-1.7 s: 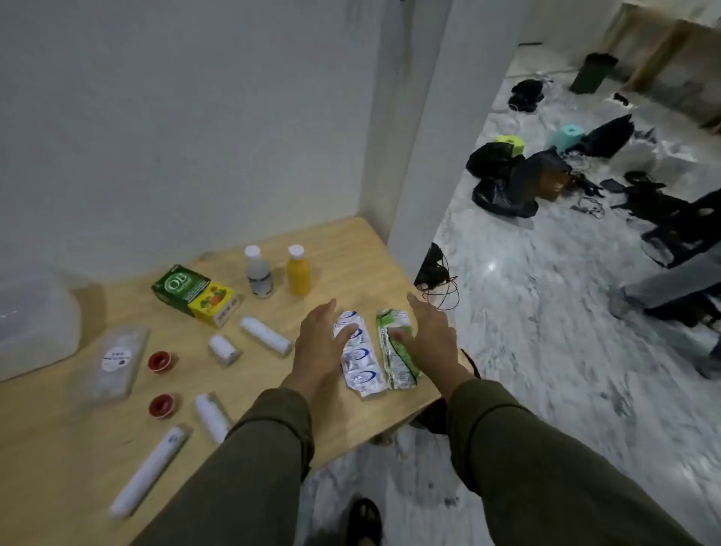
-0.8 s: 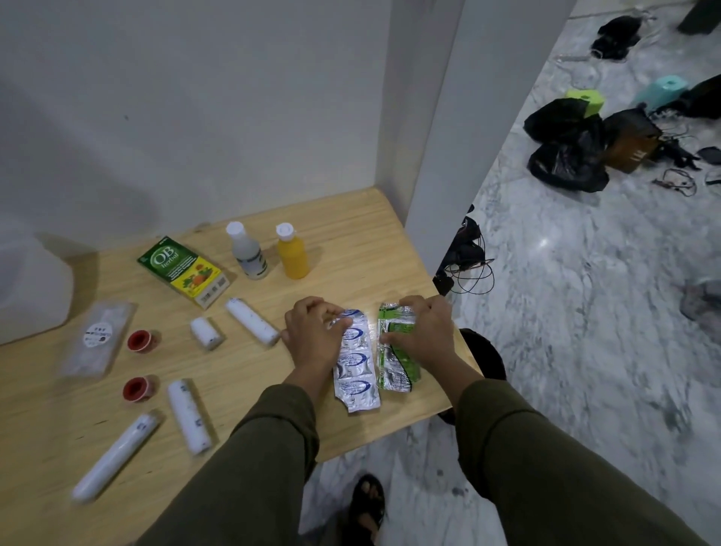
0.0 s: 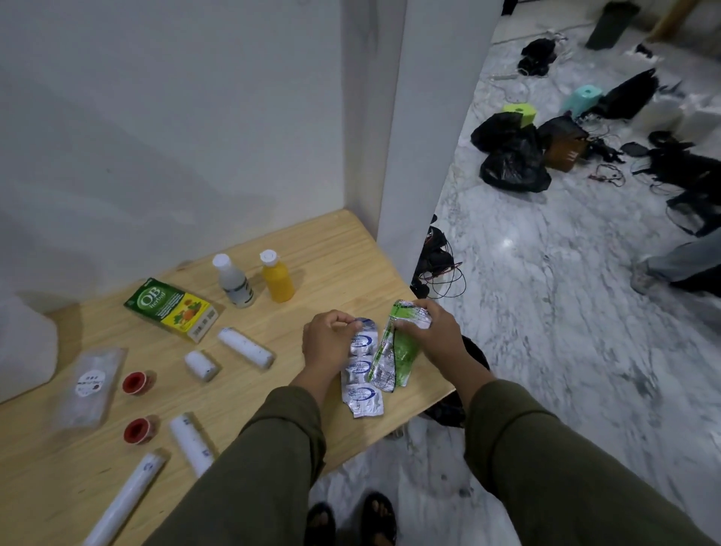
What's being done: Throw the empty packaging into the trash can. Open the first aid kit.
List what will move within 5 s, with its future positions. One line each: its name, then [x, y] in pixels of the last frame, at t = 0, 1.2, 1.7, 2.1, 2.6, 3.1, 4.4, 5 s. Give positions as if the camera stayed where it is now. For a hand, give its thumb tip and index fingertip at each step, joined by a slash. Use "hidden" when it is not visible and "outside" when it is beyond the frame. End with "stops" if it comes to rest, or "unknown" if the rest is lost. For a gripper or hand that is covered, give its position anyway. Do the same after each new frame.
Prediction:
silver and blue foil pill strip: [362, 369] [517, 300] [481, 314] [469, 337] hidden hidden hidden hidden
green and silver foil packaging: [399, 344] [543, 318] [489, 332] [478, 344] hidden hidden hidden hidden
translucent first aid kit with red handle: [22, 347] [22, 347] [22, 347] [22, 347] [22, 347] [22, 347] [22, 347] [4, 352]
left hand: [363, 319]/[358, 324] [509, 294]/[508, 297] [481, 323]/[474, 314] [478, 307]/[466, 272] [467, 280]/[461, 219] [341, 225]/[312, 145] outside outside
right hand: [394, 323]/[408, 311] [552, 319]/[551, 322] [504, 328]/[505, 329] [510, 311]/[527, 303] [503, 297]/[541, 275] [410, 240]/[449, 197] outside outside

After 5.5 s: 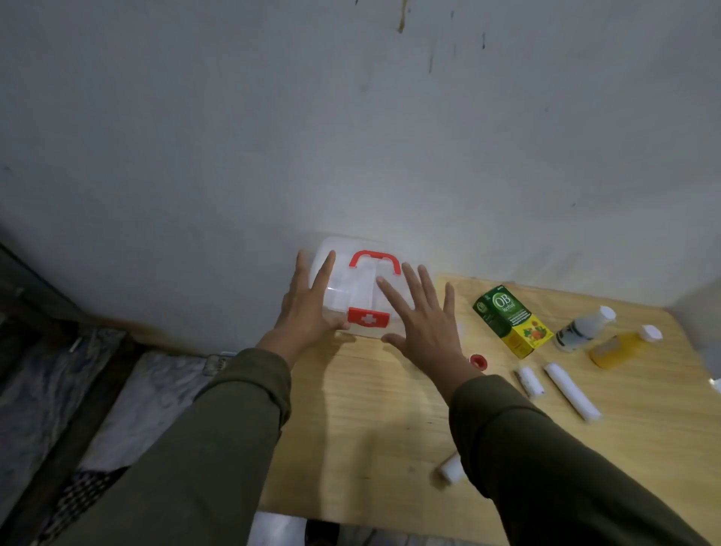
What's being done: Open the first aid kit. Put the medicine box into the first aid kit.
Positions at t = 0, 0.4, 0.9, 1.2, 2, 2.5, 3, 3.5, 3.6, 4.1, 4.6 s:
left hand: [353, 322]/[327, 250] [356, 321]/[312, 256] [351, 323]/[301, 252] [356, 311]/[291, 246] [355, 311]/[318, 248] [355, 313]/[319, 251] [356, 306]/[319, 252] [430, 308]/[411, 255] [453, 310]/[441, 256] [477, 337]/[464, 288] [476, 342]/[450, 291]
right hand: [377, 338]/[382, 274] [367, 337]/[369, 282] [381, 331]/[367, 293] [387, 286]/[383, 259] [382, 217]/[400, 172] [396, 231]/[405, 174] [415, 247]/[418, 194] [485, 304]/[503, 258] [507, 317]/[529, 273] [525, 344]/[554, 304] [510, 340]/[533, 302]

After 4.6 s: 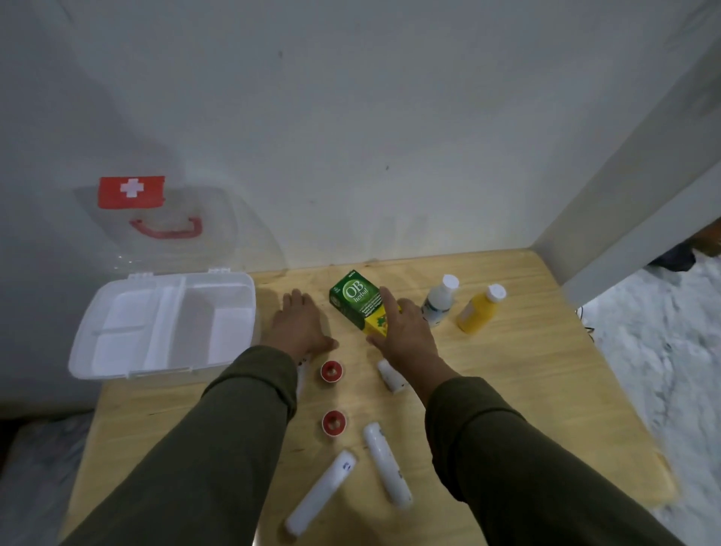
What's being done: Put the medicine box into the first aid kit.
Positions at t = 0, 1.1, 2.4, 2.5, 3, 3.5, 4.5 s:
green and yellow medicine box: [362, 303] [233, 282] [197, 305] [198, 306] [194, 333] [188, 324] [198, 318]
left hand: [336, 342]/[302, 289] [179, 360]/[142, 268] [161, 369]/[119, 284] [162, 368]/[120, 284] [164, 366]/[127, 287] [165, 366]/[128, 287] [203, 374]/[150, 287]
right hand: [367, 333]/[386, 283] [218, 295]/[255, 203] [183, 329]/[187, 267] [185, 330]/[188, 270] [168, 283]/[186, 260] [155, 288]/[177, 270] [247, 322]/[243, 275]

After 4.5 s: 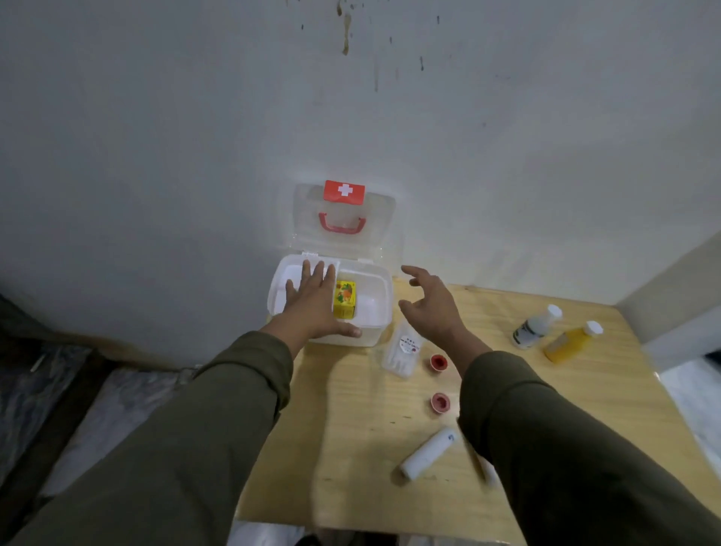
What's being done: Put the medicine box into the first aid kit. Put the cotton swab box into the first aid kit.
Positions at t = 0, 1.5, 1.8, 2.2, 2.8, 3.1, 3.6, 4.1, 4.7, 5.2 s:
clear cotton swab box with round label: [403, 349] [423, 329] [436, 307] [427, 287] [352, 303] [353, 306] [347, 318] stops
left hand: [359, 333]/[330, 262] [362, 349]/[323, 278] [357, 347]/[326, 274] [335, 340]/[317, 265] [334, 343]/[319, 270] [335, 344]/[321, 270] [335, 345]/[320, 270] [336, 341]/[321, 269] [363, 313]/[356, 250] [506, 325]/[504, 270]
right hand: [401, 301]/[402, 267] [432, 344]/[419, 299] [439, 321]/[449, 280] [429, 300]/[453, 260] [345, 317]/[358, 273] [340, 313]/[359, 283] [332, 300]/[358, 263] [325, 284]/[348, 265] [401, 275]/[421, 240] [565, 338]/[590, 304]

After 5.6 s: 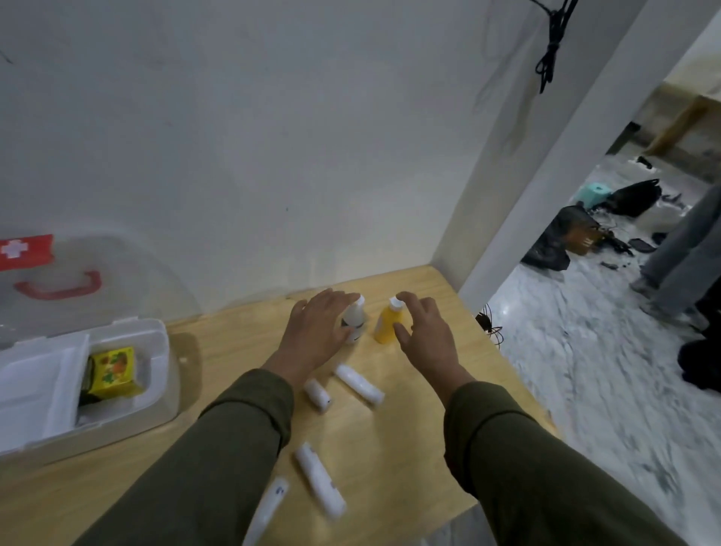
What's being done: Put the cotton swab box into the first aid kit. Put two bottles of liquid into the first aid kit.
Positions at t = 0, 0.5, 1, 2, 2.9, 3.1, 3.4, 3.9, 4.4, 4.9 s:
clear bottle with white cap: [354, 320] [357, 321] [334, 323] [89, 326] [116, 348] [122, 350] [121, 350] [127, 336] stops
yellow bottle with white cap: [389, 321] [387, 320] [371, 319] [119, 324] [128, 356] [129, 360] [137, 371] [145, 371] stops
left hand: [349, 323]/[356, 289] [356, 307]/[364, 292] [331, 309]/[340, 292] [74, 303]/[88, 281] [120, 322]/[132, 312] [120, 329]/[136, 318] [120, 334]/[138, 321] [104, 323]/[125, 298] [182, 309]/[191, 281] [255, 433]/[248, 400]
right hand: [397, 324]/[396, 297] [389, 306]/[389, 293] [373, 303]/[371, 290] [108, 299]/[113, 280] [115, 332]/[122, 315] [116, 341]/[123, 321] [130, 355]/[132, 325] [127, 366]/[136, 322] [249, 345]/[252, 303] [317, 430]/[310, 390]

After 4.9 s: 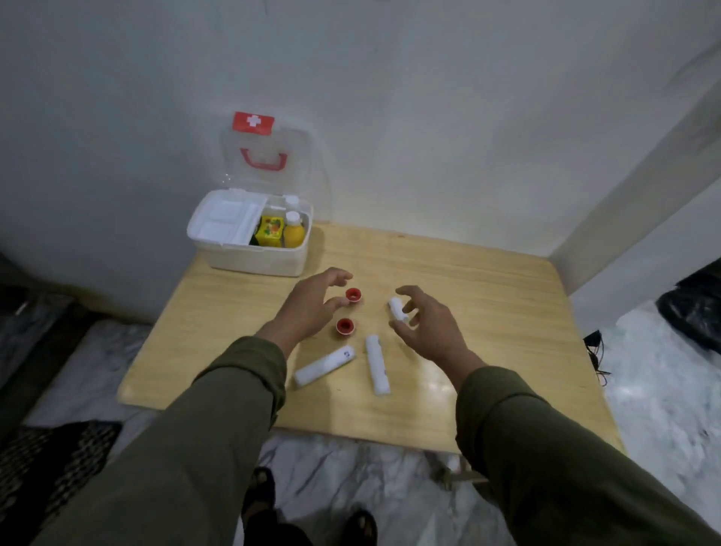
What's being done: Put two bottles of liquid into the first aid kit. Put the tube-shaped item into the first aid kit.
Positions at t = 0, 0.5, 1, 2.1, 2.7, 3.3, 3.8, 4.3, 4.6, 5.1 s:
long white bandage roll: [324, 366] [324, 366] [311, 359] [252, 242] [241, 212] [251, 215] [256, 199] [262, 220] [265, 233] [274, 239]
long white bandage roll: [377, 364] [377, 364] [379, 359] [282, 284] [282, 284] [283, 286] [310, 244] [276, 205] [286, 223] [292, 230]
left hand: [347, 299]/[350, 276] [350, 365]/[353, 333] [330, 345]/[333, 334] [266, 224]/[267, 214] [253, 196]/[257, 187] [266, 202]/[270, 191] [265, 182]/[267, 171] [269, 208]/[270, 197] [269, 231]/[268, 221] [272, 242]/[269, 235]
right hand: [390, 321]/[396, 292] [368, 355]/[375, 323] [374, 352]/[371, 329] [298, 271]/[306, 257] [284, 266]/[315, 276] [288, 282]/[309, 281] [319, 237]/[335, 232] [282, 202]/[289, 186] [283, 225]/[289, 213] [292, 237]/[297, 228]

